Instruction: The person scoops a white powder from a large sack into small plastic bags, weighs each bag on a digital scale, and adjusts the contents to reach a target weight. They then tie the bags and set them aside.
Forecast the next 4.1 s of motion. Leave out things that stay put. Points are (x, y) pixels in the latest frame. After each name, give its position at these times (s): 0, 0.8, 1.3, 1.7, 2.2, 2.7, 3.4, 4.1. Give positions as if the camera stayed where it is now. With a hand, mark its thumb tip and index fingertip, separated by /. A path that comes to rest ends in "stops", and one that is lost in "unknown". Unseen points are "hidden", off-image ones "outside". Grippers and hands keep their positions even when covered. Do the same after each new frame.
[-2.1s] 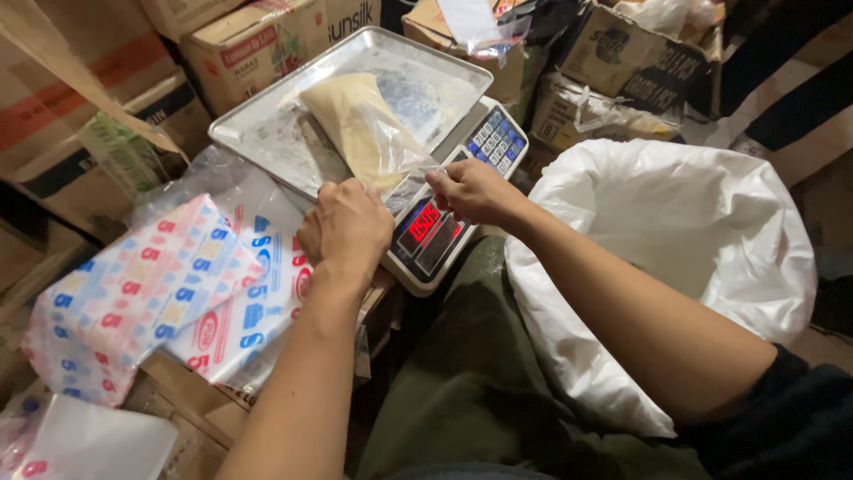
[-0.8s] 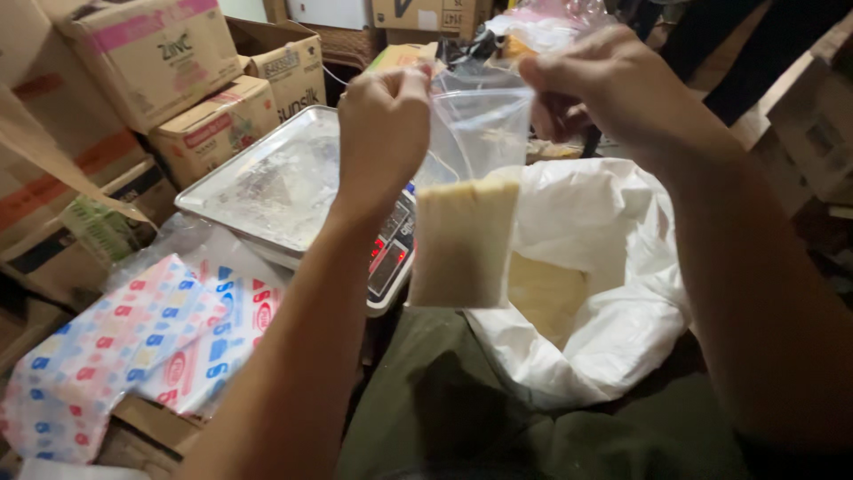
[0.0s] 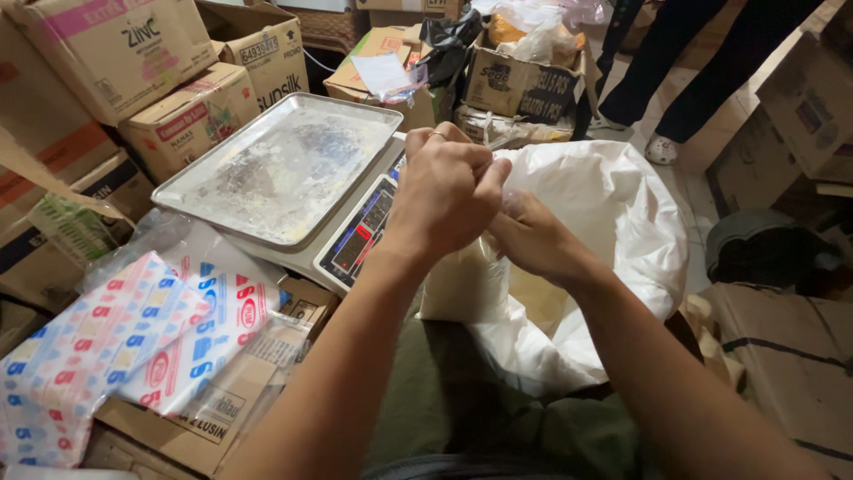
small clear plastic bag of pale powder: (465, 277) (469, 284) (460, 256) (466, 180) (471, 185) (476, 277) (476, 290) (583, 283)
left hand: (498, 164)/(486, 176) (479, 208)/(483, 215) (469, 179)/(463, 204) (472, 179)/(473, 180) (491, 190)/(480, 182) (505, 202)/(512, 220) (501, 217)/(506, 239) (536, 171)/(543, 168)
right hand: (474, 202)/(475, 231) (479, 173)/(457, 187) (477, 152)/(464, 181) (468, 166)/(456, 197) (484, 156)/(475, 197) (548, 102)/(535, 111) (520, 222)/(516, 225) (502, 190)/(482, 191)

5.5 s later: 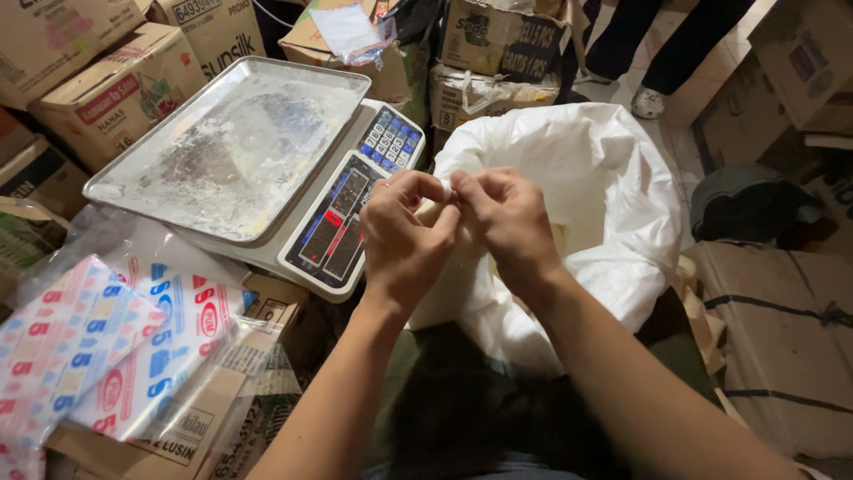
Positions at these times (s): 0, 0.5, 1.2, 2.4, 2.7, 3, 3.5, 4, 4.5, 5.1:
small clear plastic bag of pale powder: (450, 277) (464, 232) (441, 287) (446, 280) (443, 280) (451, 290) (445, 276) (444, 265) (453, 261) (612, 267)
left hand: (454, 202)/(445, 201) (447, 237)/(452, 209) (420, 203)/(391, 189) (446, 213)/(441, 214) (430, 194)/(422, 199) (448, 196)/(433, 198) (439, 210)/(445, 191) (439, 207)/(449, 208) (452, 201)/(471, 202) (611, 158)/(637, 166)
right hand: (463, 179)/(453, 199) (439, 219)/(457, 199) (440, 219)/(439, 216) (457, 225)/(452, 208) (452, 233)/(452, 218) (449, 221)/(452, 209) (453, 187)/(448, 196) (464, 152)/(464, 188) (479, 136)/(480, 175) (659, 301)/(607, 262)

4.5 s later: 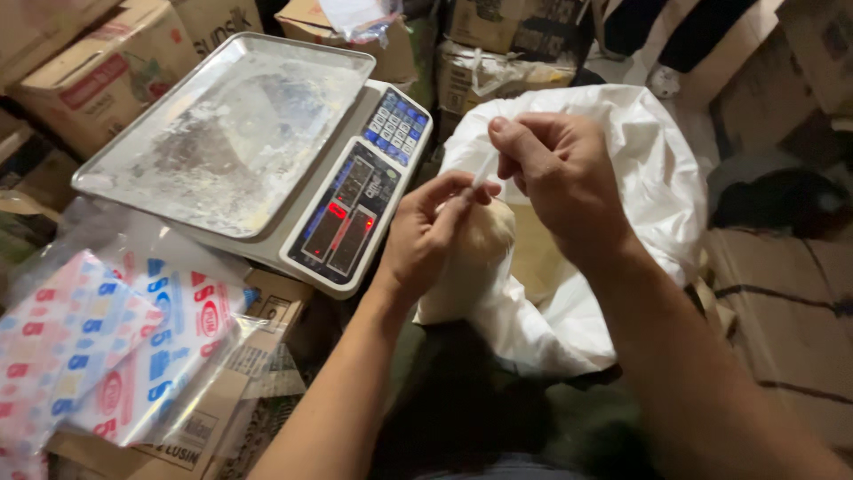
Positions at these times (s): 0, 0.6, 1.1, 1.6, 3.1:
small clear plastic bag of pale powder: (468, 261) (640, 270) (732, 343) (841, 398) (710, 249)
left hand: (467, 196)/(488, 197) (646, 150)/(674, 160) (749, 258)/(744, 260) (842, 398)/(794, 356) (777, 252)/(774, 251)
right hand: (501, 125)/(500, 169) (692, 310)/(632, 262) (754, 376)/(714, 350) (822, 415)/(789, 405) (713, 247)/(707, 240)

